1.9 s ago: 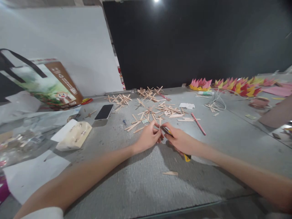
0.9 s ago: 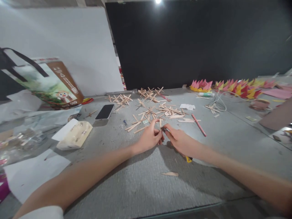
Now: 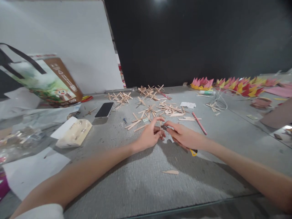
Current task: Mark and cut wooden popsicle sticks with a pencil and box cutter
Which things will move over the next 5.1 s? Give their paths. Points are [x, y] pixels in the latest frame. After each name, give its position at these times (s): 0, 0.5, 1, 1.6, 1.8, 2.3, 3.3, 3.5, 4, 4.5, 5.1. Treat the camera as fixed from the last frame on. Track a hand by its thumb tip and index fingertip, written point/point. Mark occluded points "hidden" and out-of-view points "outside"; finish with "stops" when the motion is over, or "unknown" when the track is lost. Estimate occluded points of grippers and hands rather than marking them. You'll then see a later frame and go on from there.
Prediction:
yellow and black box cutter: [179, 138] [179, 137] [178, 136] [180, 133] [177, 132] [177, 135] [178, 133] [179, 133] [178, 132] [177, 135] [176, 137]
wooden popsicle stick: [161, 126] [161, 126] [161, 126] [156, 126] [161, 126] [160, 126] [161, 125] [161, 125] [162, 126] [161, 135] [161, 136]
left hand: [165, 131]/[164, 123] [165, 133]/[163, 125] [165, 134]/[163, 125] [163, 129]/[160, 120] [168, 131]/[164, 120] [167, 132]/[163, 120] [167, 133]/[162, 118] [167, 134]/[163, 117] [168, 135]/[164, 120] [164, 125]/[161, 132] [163, 126]/[160, 132]
right hand: [167, 130]/[163, 131] [168, 131]/[164, 133] [169, 133]/[165, 133] [171, 128]/[166, 126] [169, 130]/[166, 130] [169, 134]/[165, 129] [170, 131]/[165, 126] [171, 130]/[165, 126] [169, 128]/[171, 136] stops

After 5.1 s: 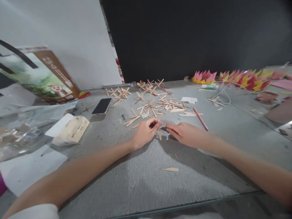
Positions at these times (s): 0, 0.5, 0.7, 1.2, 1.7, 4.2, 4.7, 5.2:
yellow and black box cutter: [176, 133] [174, 135] [175, 133] [178, 123] [181, 125] [165, 132] [184, 131] [179, 131]
wooden popsicle stick: [160, 133] [160, 133] [159, 133] [160, 124] [161, 129] [163, 141] [163, 140] [162, 138]
left hand: [163, 122]/[159, 128] [162, 123]/[157, 129] [162, 123]/[157, 129] [161, 119]/[157, 124] [159, 134]/[155, 138] [168, 146]/[165, 136] [166, 144]/[165, 134] [166, 141]/[162, 128]
right hand: [168, 130]/[169, 134] [173, 134]/[169, 133] [167, 132]/[169, 137] [166, 125]/[169, 128] [174, 127]/[174, 126] [169, 135]/[173, 137] [168, 139]/[181, 137] unknown

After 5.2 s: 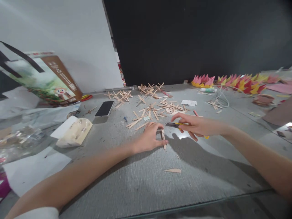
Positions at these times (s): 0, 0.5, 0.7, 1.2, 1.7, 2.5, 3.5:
yellow and black box cutter: [181, 133] [177, 133] [177, 133] [175, 135] [175, 137] [176, 135] [179, 136]
wooden popsicle stick: [164, 140] [158, 126] [158, 127] [157, 126] [157, 126] [157, 123] [157, 123]
left hand: [168, 142]/[164, 130] [162, 132]/[159, 120] [162, 132]/[158, 121] [160, 131]/[158, 120] [159, 131]/[158, 119] [161, 130]/[158, 116] [161, 130]/[159, 117]

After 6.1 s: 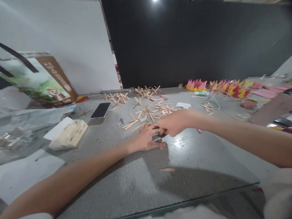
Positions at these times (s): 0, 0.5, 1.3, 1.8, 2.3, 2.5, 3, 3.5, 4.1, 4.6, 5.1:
left hand: [167, 147]/[163, 138] [165, 142]/[163, 138] [147, 136]/[159, 139] [145, 134]/[158, 140] [147, 132]/[160, 138] [142, 136]/[157, 138] [142, 152]/[163, 156] [149, 133]/[160, 137] [147, 136]/[160, 138] [143, 156]/[162, 159] [150, 137]/[162, 141]
right hand: [172, 134]/[171, 137] [173, 134]/[172, 134] [171, 135]/[169, 139] [173, 137]/[166, 140] unknown

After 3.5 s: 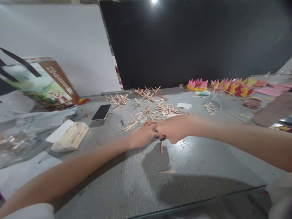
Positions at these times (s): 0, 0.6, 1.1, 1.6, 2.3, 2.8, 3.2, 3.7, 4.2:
left hand: [149, 135]/[160, 138] [147, 137]/[161, 139] [143, 158]/[162, 161] [150, 139]/[162, 142] [145, 159]/[162, 161] unknown

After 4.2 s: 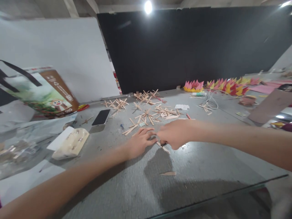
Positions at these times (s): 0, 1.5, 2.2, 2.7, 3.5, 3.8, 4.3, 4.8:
right hand: [174, 144]/[169, 148] [173, 146]/[166, 148] [171, 146]/[169, 148] [170, 147]/[166, 149] stops

